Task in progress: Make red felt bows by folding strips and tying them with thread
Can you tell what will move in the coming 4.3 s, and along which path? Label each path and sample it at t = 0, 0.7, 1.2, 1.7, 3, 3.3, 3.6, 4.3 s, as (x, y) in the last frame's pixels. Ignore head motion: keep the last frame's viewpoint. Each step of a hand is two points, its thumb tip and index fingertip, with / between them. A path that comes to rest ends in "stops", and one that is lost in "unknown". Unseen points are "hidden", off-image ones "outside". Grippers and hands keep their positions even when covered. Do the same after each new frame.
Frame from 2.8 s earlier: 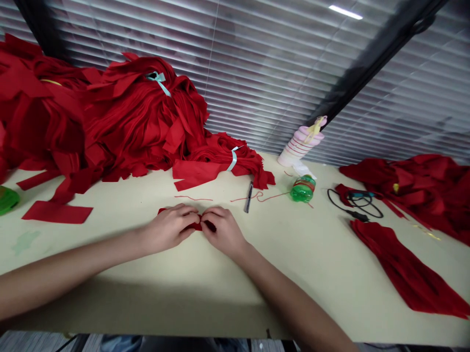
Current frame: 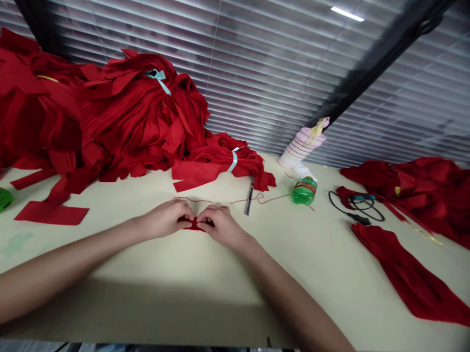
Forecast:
red felt strip: (194, 224) (185, 221) (181, 221) (195, 225) stops
left hand: (192, 223)/(193, 228) (170, 219)/(174, 223) (163, 216)/(166, 219) (197, 221)/(197, 226) (195, 221)/(191, 230) (196, 222)/(196, 227) (195, 223)/(194, 229) (193, 222)/(192, 230)

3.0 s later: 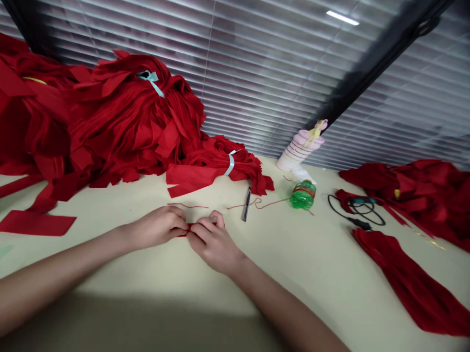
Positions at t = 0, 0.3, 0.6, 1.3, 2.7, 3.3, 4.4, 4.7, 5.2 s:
right hand: (196, 234)/(190, 238) (194, 234)/(191, 236) (193, 232)/(191, 235) (192, 234)/(191, 236) (200, 234)/(194, 228) (198, 234)/(194, 228) (191, 235)/(189, 234) stops

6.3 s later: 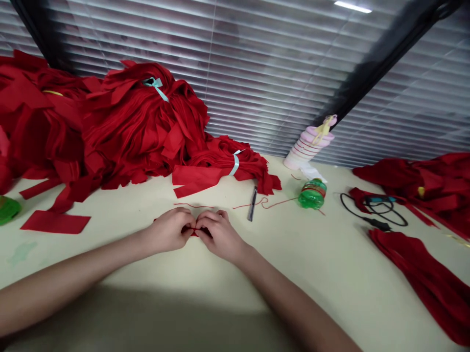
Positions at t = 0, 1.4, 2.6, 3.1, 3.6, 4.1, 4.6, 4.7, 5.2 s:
red felt strip: (194, 232) (193, 229) (196, 229) (194, 230) (193, 226) (187, 233) (188, 230) (187, 222) (193, 228)
left hand: (191, 229)/(194, 236) (193, 232)/(191, 240) (191, 227)/(194, 234) (189, 227)/(190, 234) (188, 227)/(184, 221) (189, 234)/(182, 224) (191, 227)/(191, 220) (191, 220)/(193, 214) (195, 222)/(177, 217)
right hand: (199, 231)/(197, 233) (197, 230)/(198, 235) (202, 227)/(198, 233) (198, 231)/(196, 234) (201, 233)/(200, 214) (216, 207)/(215, 195) (252, 178)/(256, 179) (238, 189)/(241, 189) (197, 225)/(203, 225)

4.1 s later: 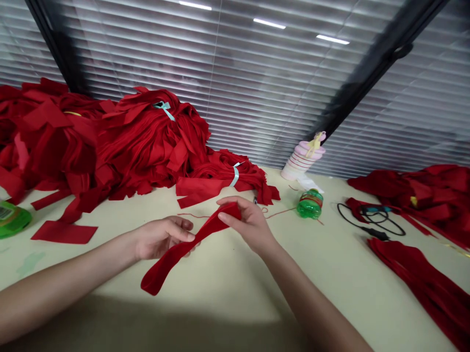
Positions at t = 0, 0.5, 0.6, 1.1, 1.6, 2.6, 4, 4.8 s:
red felt strip: (192, 242) (193, 238) (192, 231) (198, 236) (195, 231) (191, 262) (191, 266) (193, 260)
left hand: (195, 242)/(188, 233) (196, 235)/(196, 230) (196, 229)/(197, 223) (200, 231)/(183, 226) (200, 228)/(179, 223) unknown
right hand: (219, 216)/(218, 205) (251, 190)/(255, 190) (239, 200)/(242, 199) (202, 234)/(208, 233) (220, 230)/(224, 229) (202, 252)/(199, 262) (204, 255)/(207, 269) (204, 254)/(201, 261)

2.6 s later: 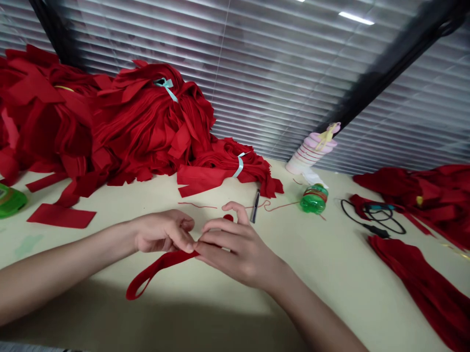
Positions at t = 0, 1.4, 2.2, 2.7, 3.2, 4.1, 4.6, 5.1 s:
red felt strip: (193, 251) (192, 255) (194, 249) (185, 229) (179, 216) (183, 192) (185, 195) (186, 195)
right hand: (205, 243)/(201, 252) (206, 245)/(208, 258) (206, 244)/(202, 251) (196, 222)/(196, 231) (196, 214)/(193, 205) (197, 180)/(198, 188) (188, 192)/(191, 195) (187, 192)/(192, 199)

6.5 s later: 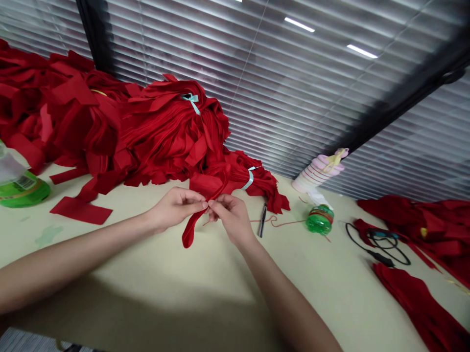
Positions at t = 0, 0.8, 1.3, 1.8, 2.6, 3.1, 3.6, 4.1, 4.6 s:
red felt strip: (206, 204) (207, 203) (205, 204) (202, 202) (202, 205) (202, 242) (197, 215) (199, 202) (202, 202)
short piece of red thread: (209, 214) (209, 218) (209, 216) (206, 215) (209, 209) (203, 237) (200, 214) (201, 212) (205, 210)
left hand: (210, 204)/(214, 210) (208, 206)/(210, 203) (208, 209)/(214, 210) (204, 203)/(207, 204) (206, 204)/(202, 208) (195, 244)/(201, 251) (200, 221)/(198, 227) (200, 204)/(197, 208) (203, 205)/(201, 208)
right hand: (209, 201)/(212, 210) (209, 202)/(212, 211) (208, 202)/(212, 212) (205, 201)/(205, 207) (215, 211)/(216, 212) (209, 233)/(206, 240) (207, 208)/(207, 215) (212, 207)/(216, 214) (215, 206)/(221, 209)

